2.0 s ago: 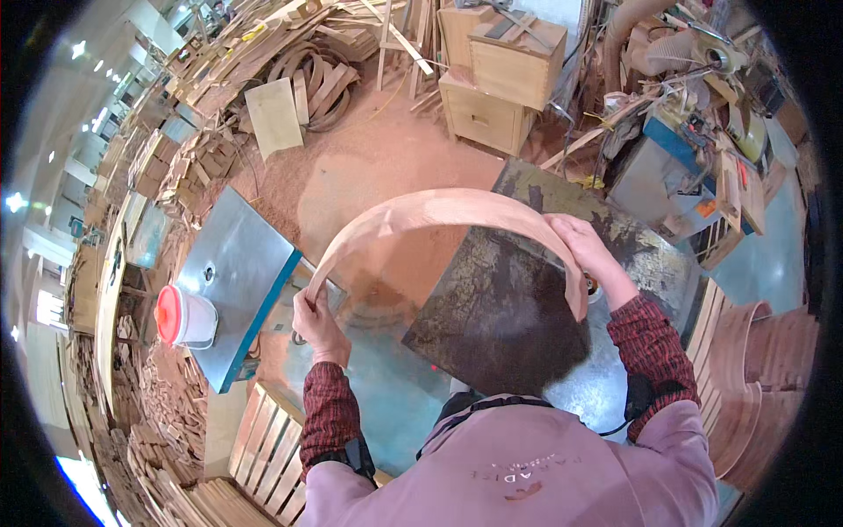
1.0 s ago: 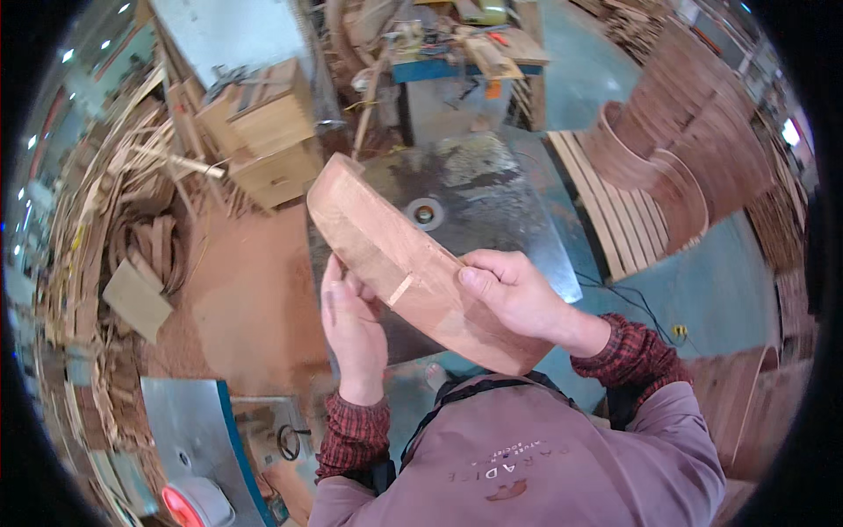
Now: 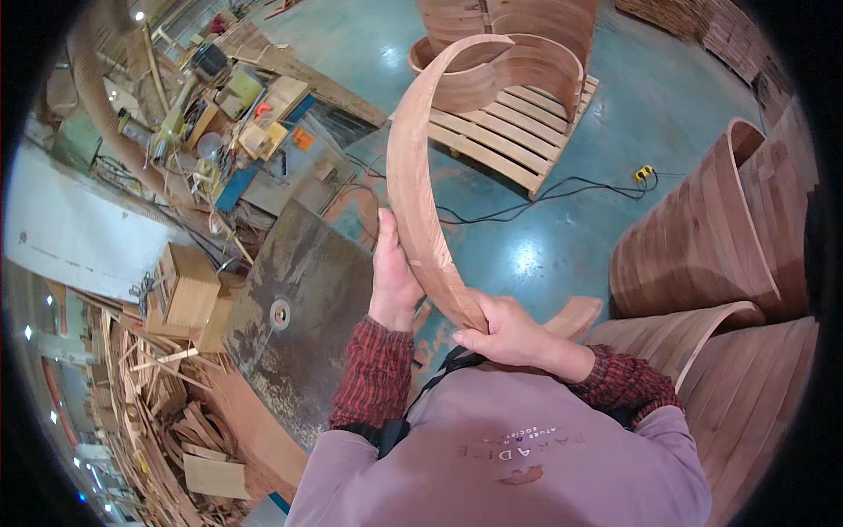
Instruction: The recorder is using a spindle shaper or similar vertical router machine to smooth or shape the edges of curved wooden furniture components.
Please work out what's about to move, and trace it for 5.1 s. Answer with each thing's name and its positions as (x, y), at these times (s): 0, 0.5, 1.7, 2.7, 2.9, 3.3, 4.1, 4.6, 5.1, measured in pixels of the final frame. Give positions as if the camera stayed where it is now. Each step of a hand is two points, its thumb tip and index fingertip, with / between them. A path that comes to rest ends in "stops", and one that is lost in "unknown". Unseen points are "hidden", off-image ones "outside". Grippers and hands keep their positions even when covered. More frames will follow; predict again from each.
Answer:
curved wooden arc piece: (411, 198) (449, 110) (687, 95) (696, 363) (691, 380) (698, 389) (697, 379) (686, 382) (685, 385)
left hand: (375, 210)/(419, 214) (419, 141)/(449, 143) (672, 107)/(679, 124) (744, 302)/(727, 320) (735, 311)/(728, 315) (735, 314)/(728, 311) stops
right hand: (458, 337)/(452, 291) (469, 235)/(479, 227) (657, 167)/(663, 182) (633, 430)/(640, 438) (641, 436)/(649, 444) (668, 444)/(686, 453) (657, 498)/(656, 516) (650, 499)/(651, 501) (650, 502)/(647, 499)

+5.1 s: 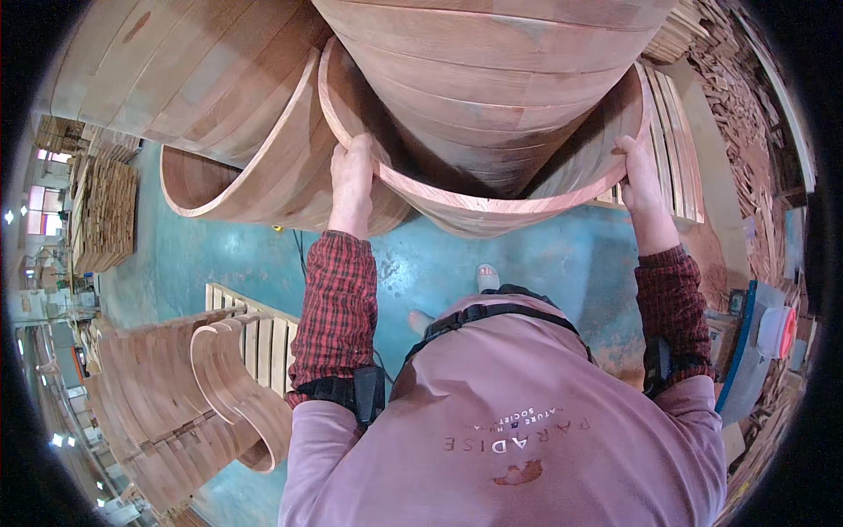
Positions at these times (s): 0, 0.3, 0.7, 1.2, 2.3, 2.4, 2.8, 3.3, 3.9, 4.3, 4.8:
curved wooden arc piece: (481, 207) (474, 206) (471, 208) (473, 200) (548, 190) (548, 190) (548, 190) (548, 190) (548, 190) (548, 190) hidden
left hand: (365, 138)/(370, 144) (367, 138)/(370, 144) (366, 137)/(367, 141) (373, 133)/(371, 140) (426, 283)/(427, 284) (441, 280)/(440, 280) (523, 290)/(519, 285) (588, 332)/(587, 325) (539, 367)/(541, 361) (459, 382)/(465, 378) (407, 409)/(416, 409)
right hand: (619, 138)/(614, 140) (621, 139)/(616, 135) (622, 145)/(616, 139) (627, 137)/(619, 140) (511, 337)/(509, 334) (519, 343)/(516, 341) (568, 372)/(566, 366) (511, 388)/(505, 381) (436, 319)/(434, 312) (369, 316)/(371, 309) (363, 314)/(367, 305)

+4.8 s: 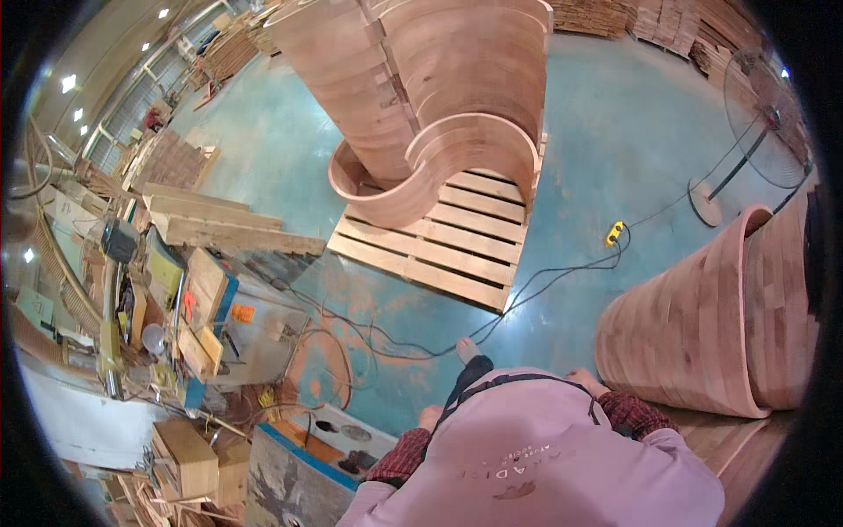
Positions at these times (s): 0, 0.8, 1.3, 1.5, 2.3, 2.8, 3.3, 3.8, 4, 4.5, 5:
curved wooden arc piece: (483, 117) (483, 117) (483, 117) (475, 116) (464, 144) (383, 309) (349, 524) outside outside (387, 524) (411, 516)
left hand: (447, 408)/(441, 411) (433, 380)/(433, 386) (475, 372)/(475, 383) (491, 371)/(489, 383) (491, 350)/(491, 355) (370, 428)/(360, 438) outside outside outside outside outside
right hand: (562, 380)/(565, 379) (535, 278)/(541, 273) (532, 188)/(544, 187) (528, 182)/(537, 186) (549, 202)/(552, 206) (528, 285)/(527, 288) (430, 367)/(435, 367) (306, 446)/(293, 431) (309, 463)/(294, 445) (355, 495)/(343, 471) (391, 462)/(382, 441)

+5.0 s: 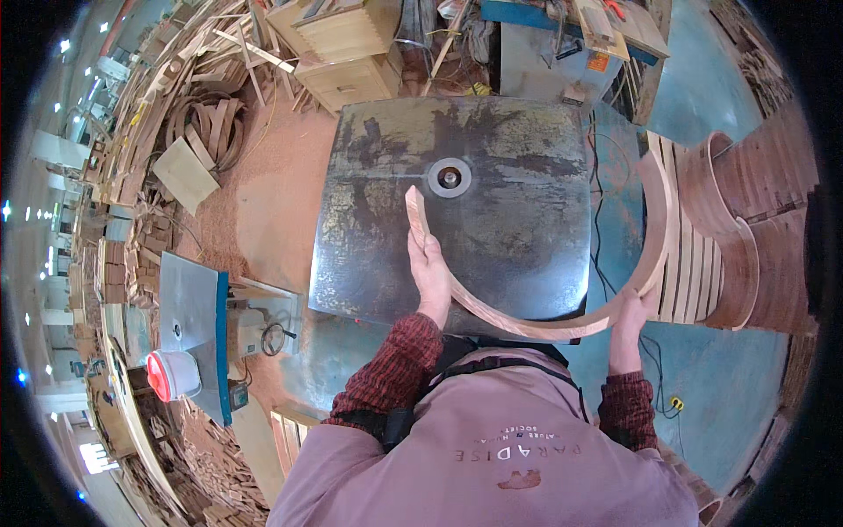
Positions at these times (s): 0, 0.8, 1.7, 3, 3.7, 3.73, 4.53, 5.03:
curved wooden arc piece: (553, 329) (561, 334) (537, 311) (528, 270) (501, 228) (499, 226) (482, 201) (449, 190)
left hand: (429, 239)/(418, 227) (443, 218)/(434, 209) (443, 192)/(437, 179) (435, 150)/(433, 141) (413, 124)/(413, 118) (412, 123)/(412, 116) (386, 104)/(384, 93) (337, 122)/(338, 117)
right hand: (630, 289)/(645, 273) (635, 305)/(651, 290) (627, 296)/(649, 284) (611, 261)/(637, 253) (593, 215)/(621, 214) (593, 213)/(620, 211) (572, 176)/(599, 172) (530, 144)/(557, 137)

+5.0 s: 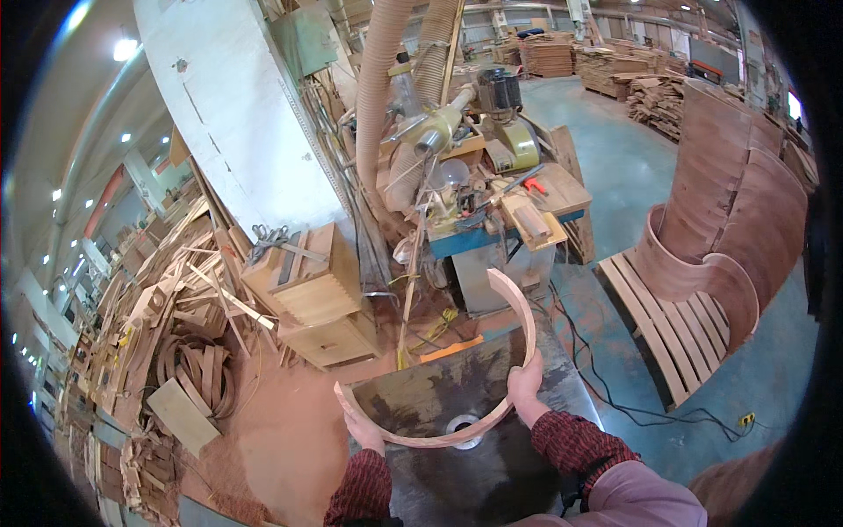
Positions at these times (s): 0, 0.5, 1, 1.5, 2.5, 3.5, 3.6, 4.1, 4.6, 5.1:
curved wooden arc piece: (464, 433) (443, 456) (448, 474) (457, 494) (469, 501) outside outside outside outside (393, 484)
left hand: (347, 405)/(344, 396) (324, 453)/(319, 443) (324, 494)/(323, 487) outside/(320, 525) (478, 507)/(461, 515) outside outside outside outside outside
right hand: (518, 369)/(537, 350) (481, 382)/(495, 357) (465, 400)/(475, 374) (462, 422)/(468, 397) (415, 369)/(411, 351) (463, 417)/(456, 396) (465, 420)/(459, 398) (479, 437)/(475, 413) (482, 455)/(481, 431) (451, 475)/(444, 479)

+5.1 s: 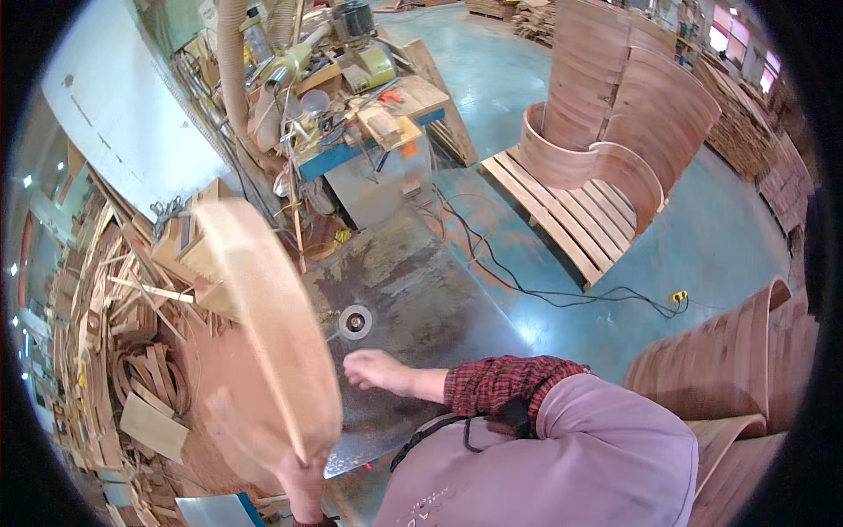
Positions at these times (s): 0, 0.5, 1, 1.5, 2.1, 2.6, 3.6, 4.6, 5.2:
curved wooden arc piece: (292, 375) (303, 402) (492, 374) (511, 362) (507, 355) (498, 344) (464, 329) (380, 319) (352, 344)
left hand: (324, 450)/(311, 443) (357, 404)/(364, 386) (352, 375)/(347, 368) (376, 355)/(365, 353) (373, 345)/(363, 340) (365, 333)/(356, 328) (339, 308)/(339, 304) (277, 308)/(279, 306) (252, 369)/(254, 366)
right hand: (345, 359)/(344, 367) (416, 343)/(416, 321) (534, 305)/(543, 278) (553, 300)/(562, 274) (550, 296)/(553, 278) (540, 290)/(544, 270) (513, 271)/(519, 256) (424, 249)/(437, 234) (367, 271)/(374, 250)

